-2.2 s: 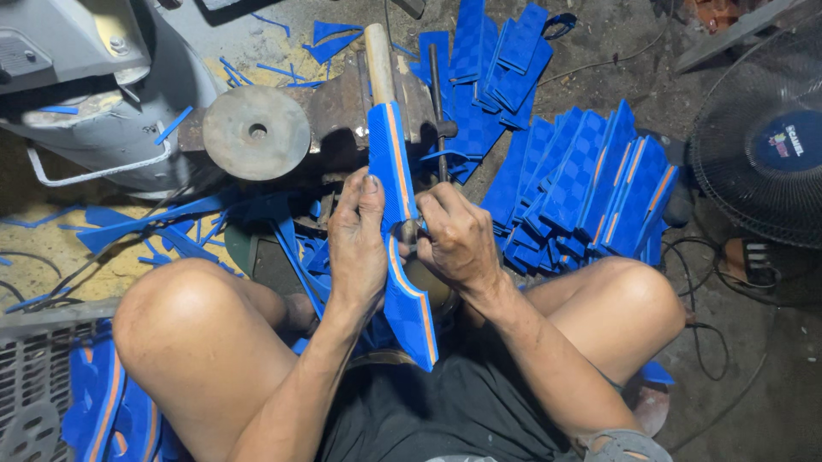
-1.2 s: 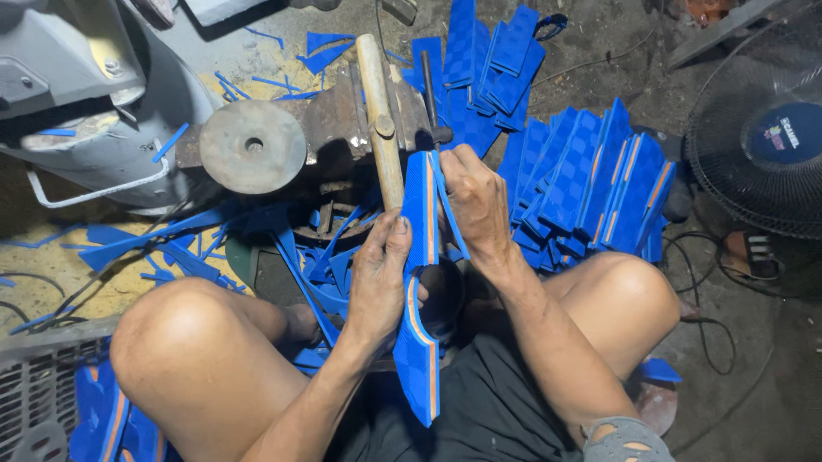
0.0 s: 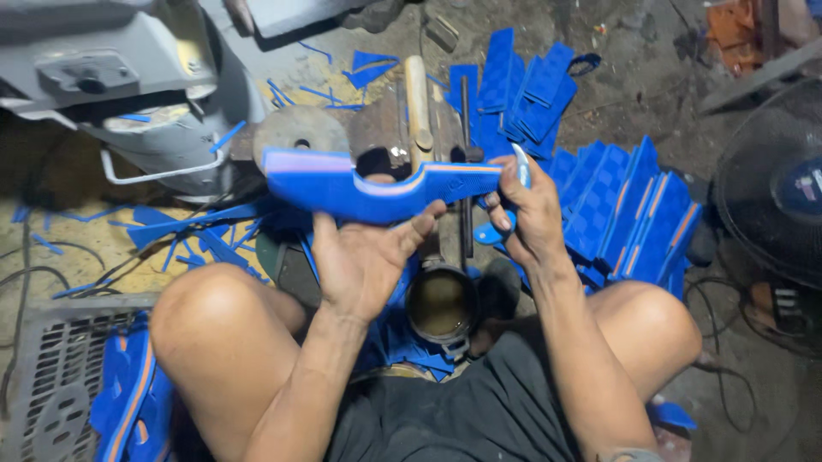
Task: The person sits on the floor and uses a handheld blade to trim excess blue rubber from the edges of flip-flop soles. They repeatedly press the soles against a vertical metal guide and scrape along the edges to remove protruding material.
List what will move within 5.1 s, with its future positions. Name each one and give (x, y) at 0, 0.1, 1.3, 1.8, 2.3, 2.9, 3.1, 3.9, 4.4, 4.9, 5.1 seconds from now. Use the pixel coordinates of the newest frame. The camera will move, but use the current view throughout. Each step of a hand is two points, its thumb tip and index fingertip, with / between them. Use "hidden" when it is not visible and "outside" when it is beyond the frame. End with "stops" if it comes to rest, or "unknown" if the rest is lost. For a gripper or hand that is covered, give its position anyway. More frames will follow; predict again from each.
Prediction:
blue notched sole with orange stripe: (379, 195) (373, 185) (415, 213) (289, 285) hidden hidden hidden hidden hidden hidden hidden
blue-handled trimming knife: (514, 186) (510, 198) (468, 272) (482, 241) (570, 205) (666, 225) (677, 225) (643, 209) (564, 197) (473, 221) (471, 219)
blue layered sole with orange stripe: hidden hidden hidden hidden hidden hidden hidden (511, 143) (521, 130) (424, 166) (382, 167)
left hand: (314, 193)/(389, 187) (301, 178)/(373, 171) (387, 196)/(386, 174) (259, 288)/(277, 254) (295, 337)/(286, 308) (508, 199)/(478, 192) (517, 168)/(507, 176) (536, 182)/(521, 152) (509, 250)/(486, 190) (396, 159)/(415, 161) (351, 146)/(375, 164)
right hand: (508, 161)/(491, 163) (496, 179)/(490, 179) (449, 255)/(437, 260) (460, 244)/(462, 252) (543, 196)/(538, 208) (642, 200)/(622, 212) (651, 203)/(628, 215) (614, 194)/(597, 202) (548, 182)/(529, 178) (461, 207)/(439, 213) (442, 212)/(436, 219)

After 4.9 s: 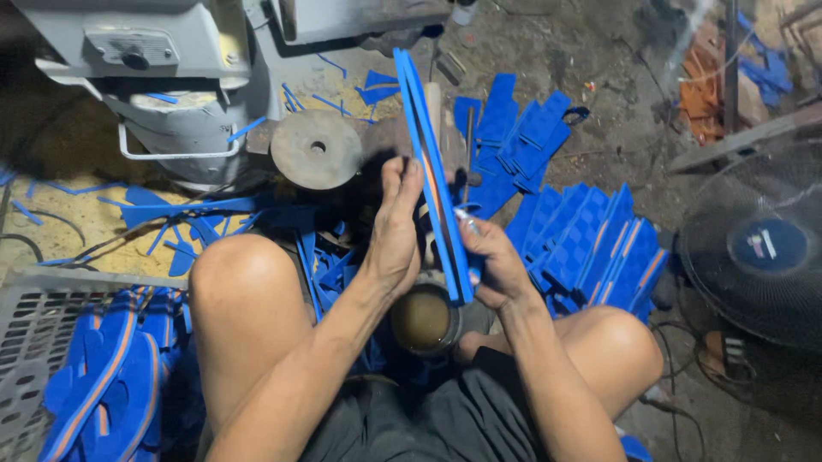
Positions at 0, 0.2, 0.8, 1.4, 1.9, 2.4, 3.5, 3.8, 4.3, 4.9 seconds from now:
blue-handled trimming knife: (470, 237) (467, 236) (458, 253) (462, 251) (464, 245) (467, 246) (482, 243) (492, 238) (510, 225) (513, 240)
blue layered sole with orange stripe: (433, 180) (392, 176) (388, 190) (389, 194) (388, 199) (395, 195) (406, 190) (414, 194) (436, 199) (434, 228)
left hand: (410, 169)/(425, 174) (368, 152)/(385, 173) (355, 163)/(383, 170) (351, 167)/(358, 185) (355, 170)/(357, 185) (367, 168)/(377, 179) (380, 177)/(399, 182) (390, 183)/(406, 187) (411, 193)/(426, 187) (416, 197)/(435, 213)
right hand: (462, 222)/(439, 226) (442, 225)/(434, 232) (440, 276)/(427, 224) (438, 246)/(430, 220) (439, 239)/(433, 218) (442, 253)/(432, 234) (431, 267)/(431, 242) (430, 249)/(440, 238) (448, 229)/(459, 221) (457, 251)/(461, 244)

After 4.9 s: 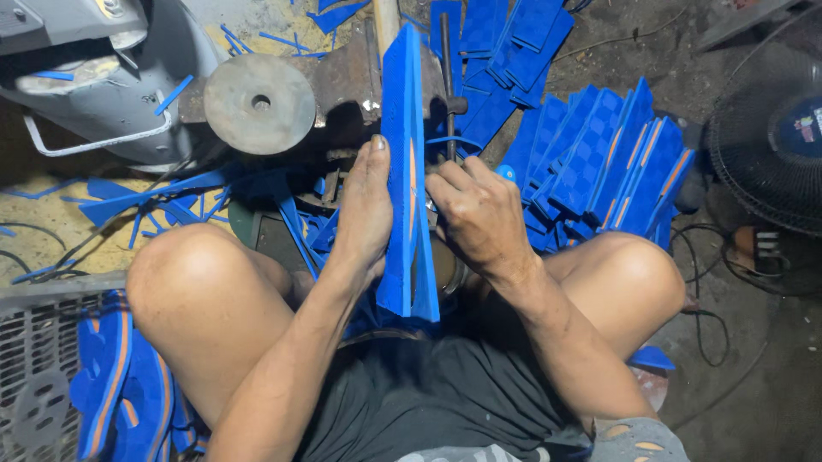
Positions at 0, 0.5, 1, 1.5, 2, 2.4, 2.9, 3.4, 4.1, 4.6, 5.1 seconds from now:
blue-handled trimming knife: (500, 177) (509, 169) (520, 157) (526, 153) (541, 139) (491, 137) (483, 172) (494, 157) (430, 206) (448, 199) (467, 186)
blue layered sole with orange stripe: (406, 177) (415, 186) (420, 205) (419, 229) (418, 248) (382, 233) (343, 216) (393, 250) (346, 140) (354, 148) (350, 155)
blue rubber offcut with flared ends: hidden hidden hidden hidden (439, 265) (398, 252) (448, 218) (429, 257) (403, 312) stops
left hand: (377, 144)/(405, 158) (386, 150)/(413, 165) (400, 172)/(415, 182) (400, 192)/(416, 194) (403, 207)/(427, 224) (359, 189)/(390, 202) (327, 181)/(374, 190) (395, 221)/(422, 215) (307, 122)/(354, 119) (307, 127)/(358, 124) (308, 131)/(335, 129)
right hand: (436, 200)/(438, 192) (442, 192)/(447, 183) (450, 185)/(452, 167) (454, 159)/(457, 157) (462, 132)/(470, 136) (462, 147)/(453, 139) (448, 159)/(443, 165) (475, 150)/(455, 125) (385, 199)/(419, 167) (417, 218)/(399, 178) (415, 199)/(412, 187)

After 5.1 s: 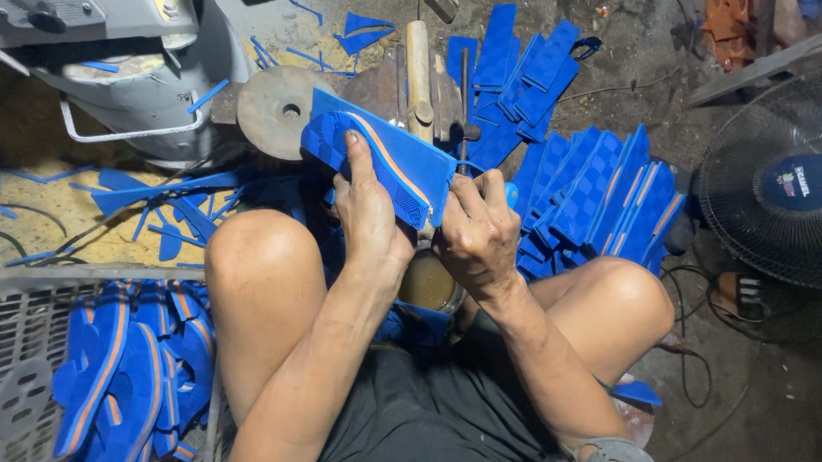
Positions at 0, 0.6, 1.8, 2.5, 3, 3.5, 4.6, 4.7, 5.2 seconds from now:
blue-handled trimming knife: (495, 200) (486, 195) (497, 189) (505, 183) (510, 186) (506, 191) (515, 179) (518, 180) hidden
blue layered sole with orange stripe: (379, 163) (385, 152) (410, 169) (423, 198) (430, 210) (425, 223) (427, 230) (429, 233) (437, 238)
left hand: (345, 135)/(366, 137) (350, 135)/(379, 124) (379, 160)/(412, 160) (397, 180)/(424, 182) (410, 189)/(438, 197) (411, 183)/(431, 201) (412, 171)/(431, 184) (412, 172)/(425, 181) (422, 185)/(434, 190)
right hand: (442, 209)/(442, 197) (445, 238)/(438, 229) (424, 219)/(429, 203) (438, 197)/(445, 192) (448, 200)/(451, 192) (449, 208)/(445, 199) (457, 207)/(459, 200) (452, 211)/(457, 205) (459, 191)/(470, 192)

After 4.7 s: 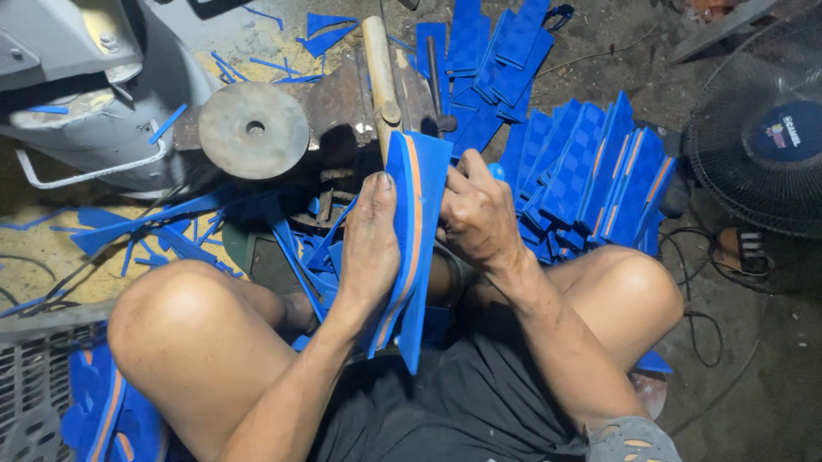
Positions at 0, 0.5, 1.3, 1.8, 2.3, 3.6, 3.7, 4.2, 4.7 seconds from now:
blue-handled trimming knife: (493, 172) hidden hidden hidden (425, 224) (439, 229) (434, 238) (461, 203) (437, 243)
blue layered sole with orange stripe: (408, 237) (416, 243) (422, 244) (420, 263) (333, 223) (345, 216) (346, 216) (310, 154) (305, 153)
curved blue rubber offcut: hidden (435, 254) (468, 269) (467, 270) (415, 325) stops
left hand: (382, 178)/(399, 184) (392, 192)/(408, 193) (409, 212)/(416, 190) (410, 230)/(423, 226) (293, 176)/(307, 156) (305, 177)/(330, 178) (307, 177)/(332, 180) (248, 177)/(260, 141) (291, 161)/(327, 147)
right hand: (430, 211)/(433, 205) (434, 190)/(445, 191) (429, 209)/(452, 196) (433, 210)/(444, 198) (406, 230)/(395, 227) (403, 231)/(389, 223) (398, 241)/(386, 233) (426, 203)/(416, 190) (412, 222)/(405, 229)

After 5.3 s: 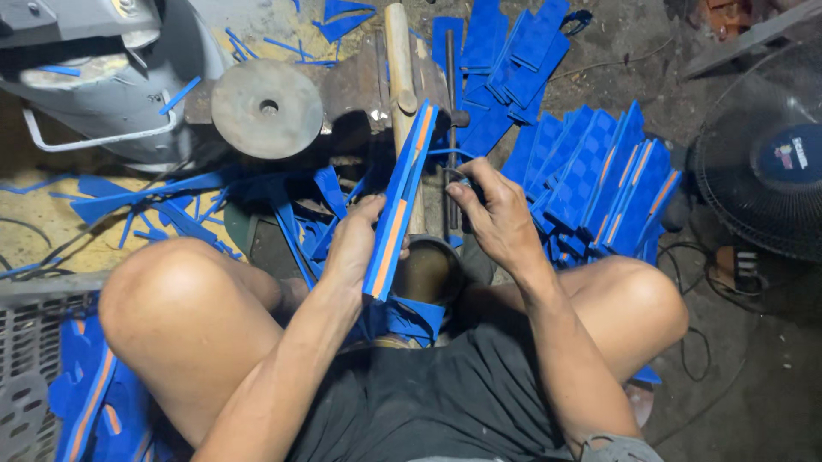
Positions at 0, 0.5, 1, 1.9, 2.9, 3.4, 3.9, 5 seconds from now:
blue-handled trimming knife: (465, 182) hidden hidden hidden (449, 239) (460, 256) (480, 276) (483, 287)
blue layered sole with orange stripe: (401, 201) (406, 205) (412, 203) (413, 204) (413, 207) (425, 200) (443, 190) (464, 182)
left hand: (382, 193)/(397, 204) (386, 196)/(400, 210) (391, 197)/(407, 211) (389, 195)/(403, 200) (387, 197)/(398, 196) (395, 190)/(415, 196) (405, 191)/(426, 194) (415, 180)/(413, 172)
right hand: (450, 182)/(461, 172) (441, 156)/(442, 155) (443, 154)/(445, 154) (438, 157)/(443, 164) (426, 175)/(414, 185) (430, 198)/(420, 209) (440, 222)/(436, 239) (442, 238)/(446, 255)

